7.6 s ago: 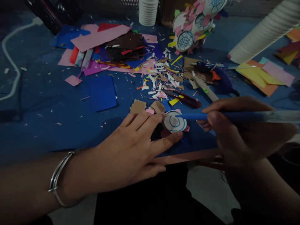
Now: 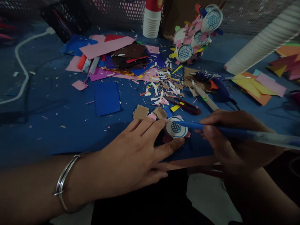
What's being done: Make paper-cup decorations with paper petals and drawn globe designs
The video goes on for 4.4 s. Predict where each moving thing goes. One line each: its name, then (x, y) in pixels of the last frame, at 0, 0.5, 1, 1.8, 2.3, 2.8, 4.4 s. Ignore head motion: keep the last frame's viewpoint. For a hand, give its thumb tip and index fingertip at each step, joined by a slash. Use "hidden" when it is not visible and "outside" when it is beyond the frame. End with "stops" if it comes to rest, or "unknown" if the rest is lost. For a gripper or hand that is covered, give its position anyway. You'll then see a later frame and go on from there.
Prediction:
blue pen: (239, 133) (238, 133) (238, 134) (238, 134) (244, 131) hidden (237, 119)
right hand: (201, 127)/(201, 124) (199, 126)/(198, 124) (204, 127)/(205, 126) (210, 127)/(208, 131) (214, 123)/(210, 128) unknown

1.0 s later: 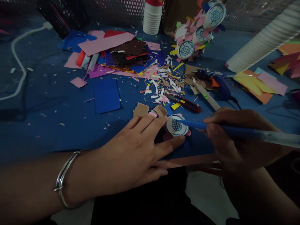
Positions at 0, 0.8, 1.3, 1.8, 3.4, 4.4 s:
blue pen: (239, 131) (239, 131) (246, 128) hidden (239, 116) (255, 115)
right hand: (205, 125)/(205, 124) (211, 125)/(208, 129) (215, 120)/(211, 125) unknown

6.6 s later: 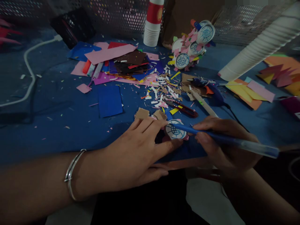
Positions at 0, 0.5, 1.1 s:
blue pen: (224, 139) (226, 139) (228, 145)

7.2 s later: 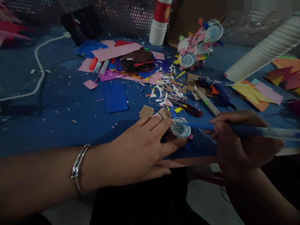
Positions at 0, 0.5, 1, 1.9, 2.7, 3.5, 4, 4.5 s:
blue pen: (244, 131) (248, 127) (253, 124) (206, 108) stops
paper-cup base with petals and globe drawing: (180, 128) (180, 128) (179, 127) (172, 125) (171, 112) (158, 70) (175, 43) (166, 55)
left hand: (170, 166)/(188, 137) (169, 167)/(187, 138) (171, 164)/(189, 139) (166, 134)/(180, 111) (179, 113)/(162, 101) (162, 63)/(153, 64) (179, 37)/(179, 38) (168, 51)/(169, 48)

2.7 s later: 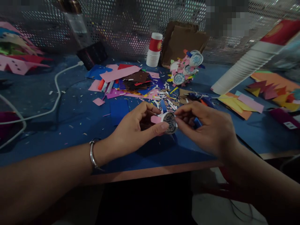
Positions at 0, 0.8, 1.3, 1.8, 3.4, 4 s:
paper-cup base with petals and globe drawing: (168, 122) (155, 88) (168, 65) (161, 74) stops
left hand: (173, 125)/(159, 115) (158, 86)/(151, 86) (170, 63)/(171, 63) (162, 72)/(163, 70) (160, 55)/(153, 42) (159, 53)/(151, 46)
right hand: (177, 119)/(175, 117) (167, 121)/(166, 125) (167, 126)/(165, 128) (165, 126)/(162, 128) (163, 126)/(161, 132) (162, 126)/(162, 132)

